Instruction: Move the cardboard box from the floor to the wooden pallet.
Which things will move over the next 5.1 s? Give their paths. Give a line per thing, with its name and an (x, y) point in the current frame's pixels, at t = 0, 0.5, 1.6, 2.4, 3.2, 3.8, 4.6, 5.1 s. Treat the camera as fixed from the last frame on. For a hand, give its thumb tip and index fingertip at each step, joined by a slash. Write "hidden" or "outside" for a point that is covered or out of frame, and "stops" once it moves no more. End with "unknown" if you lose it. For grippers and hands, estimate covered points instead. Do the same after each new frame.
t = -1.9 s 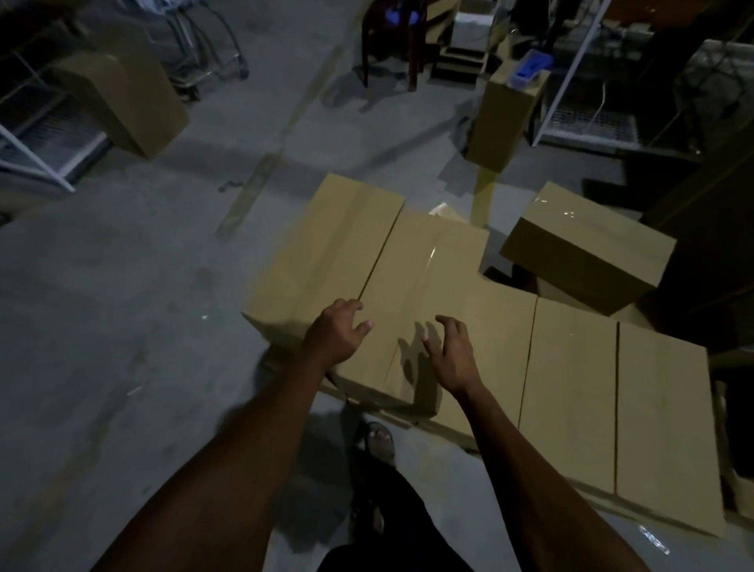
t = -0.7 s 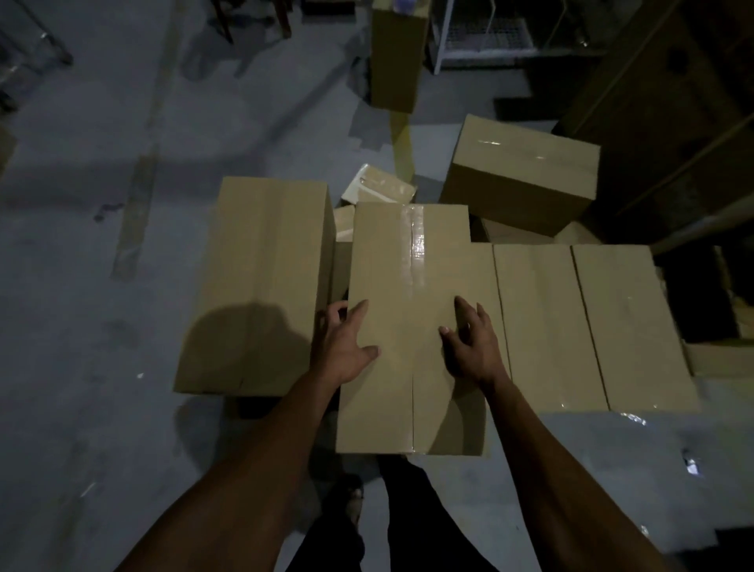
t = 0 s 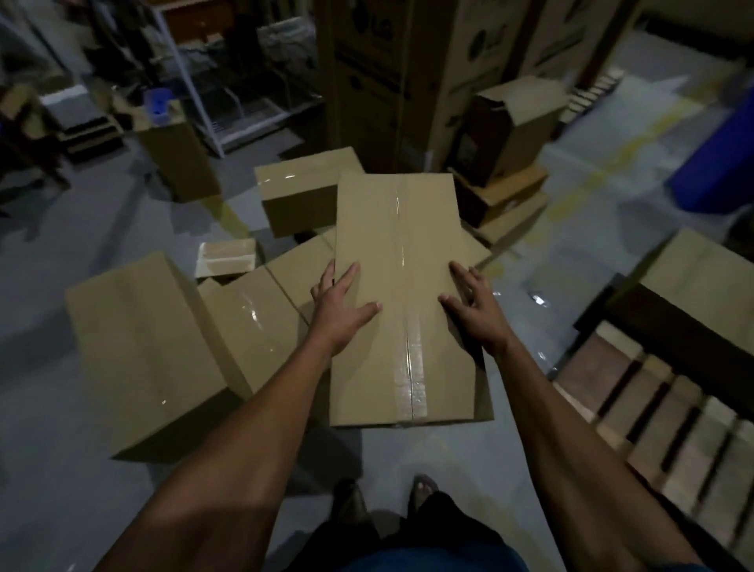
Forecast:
taped brown cardboard box: (404, 295) (656, 392) outside outside outside outside outside outside
left hand: (379, 304)/(355, 263) (634, 387)/(618, 327) outside outside outside outside outside outside
right hand: (441, 295)/(452, 263) (708, 417)/(733, 380) outside outside outside outside outside outside

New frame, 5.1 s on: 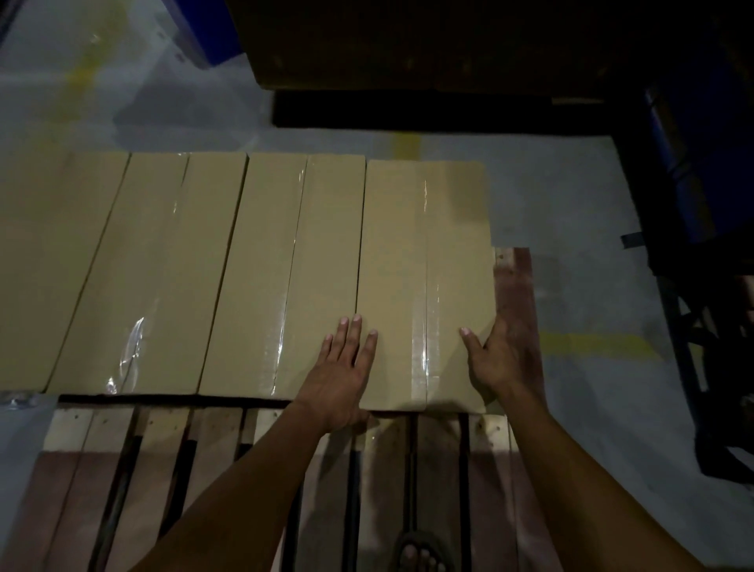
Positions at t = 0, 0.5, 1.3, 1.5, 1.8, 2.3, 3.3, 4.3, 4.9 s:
taped brown cardboard box: (425, 283) (427, 279) (427, 270) (434, 272) (434, 270) (431, 278) (430, 275) stops
left hand: (376, 415)/(370, 328) (370, 409)/(366, 332) (361, 402)/(362, 332) (360, 405)/(365, 331) (382, 391)/(360, 324) (340, 382)/(336, 323) (353, 410)/(356, 345) (347, 405)/(352, 351) outside
right hand: (466, 330)/(501, 308) (467, 328)/(502, 308) (467, 319)/(510, 289) (470, 325)/(512, 291) (475, 326)/(515, 293) (476, 333)/(505, 309) (480, 333)/(500, 315) (481, 357)/(497, 334) outside/(197, 505)

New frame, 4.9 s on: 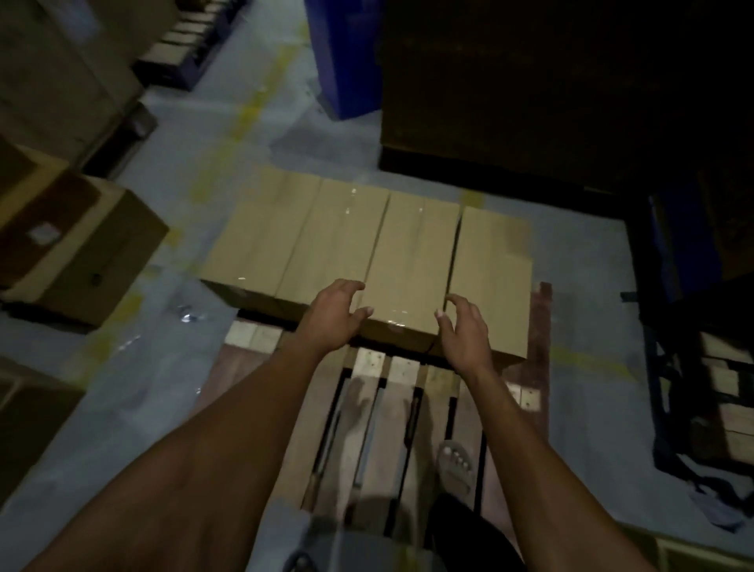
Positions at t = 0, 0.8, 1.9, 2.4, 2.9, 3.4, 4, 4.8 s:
left hand: (370, 308)/(361, 285) outside unknown
right hand: (441, 312)/(448, 299) outside unknown

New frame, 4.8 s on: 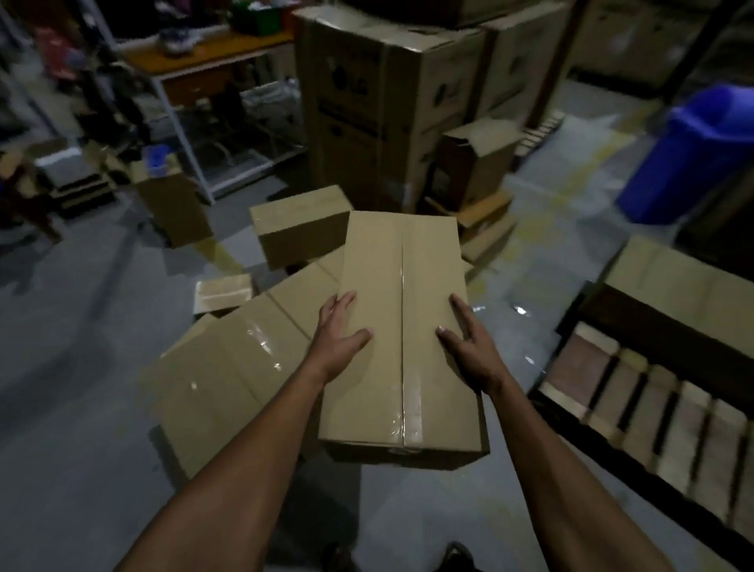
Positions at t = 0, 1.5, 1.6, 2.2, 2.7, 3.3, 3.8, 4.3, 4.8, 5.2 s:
taped brown cardboard box: (403, 328) outside outside outside outside outside outside outside outside outside
left hand: (371, 330)/(355, 291) outside outside outside outside outside outside outside outside outside
right hand: (439, 328)/(453, 295) outside outside outside outside outside outside outside outside outside

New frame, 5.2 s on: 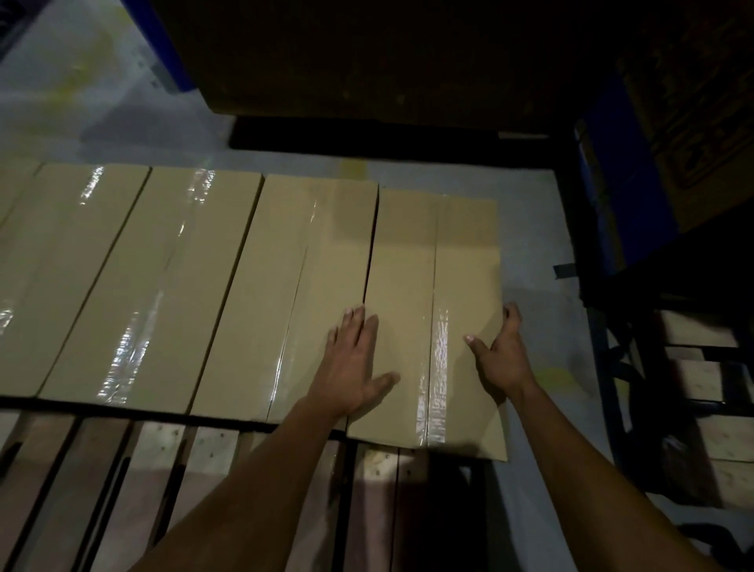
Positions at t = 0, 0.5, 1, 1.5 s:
left hand: (402, 371)/(373, 313) (378, 445)/(362, 354) (372, 440)/(362, 355) (371, 449)/(352, 367)
right hand: (468, 339)/(504, 304) (467, 333)/(497, 307) (465, 328)/(501, 304) (464, 378)/(499, 350)

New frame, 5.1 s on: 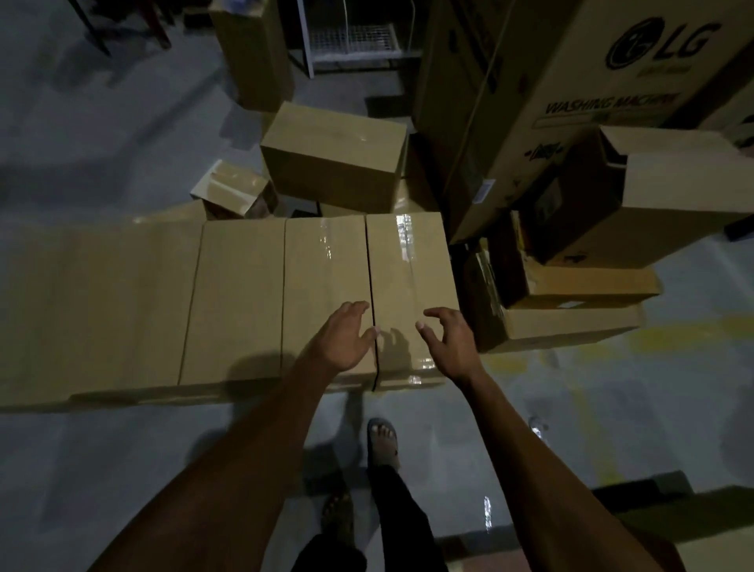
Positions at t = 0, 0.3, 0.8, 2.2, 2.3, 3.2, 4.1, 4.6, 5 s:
taped brown cardboard box: (412, 295) (412, 295) (417, 292) (535, 397) (556, 431) outside outside outside outside
left hand: (376, 328)/(364, 306) (389, 297)/(378, 279) (399, 300)/(376, 275) (520, 387)/(505, 322) (542, 417)/(531, 348) outside outside outside outside
right hand: (418, 323)/(424, 315) (407, 299)/(416, 285) (418, 297)/(430, 273) (575, 425)/(615, 409) (600, 464)/(644, 450) outside outside outside outside

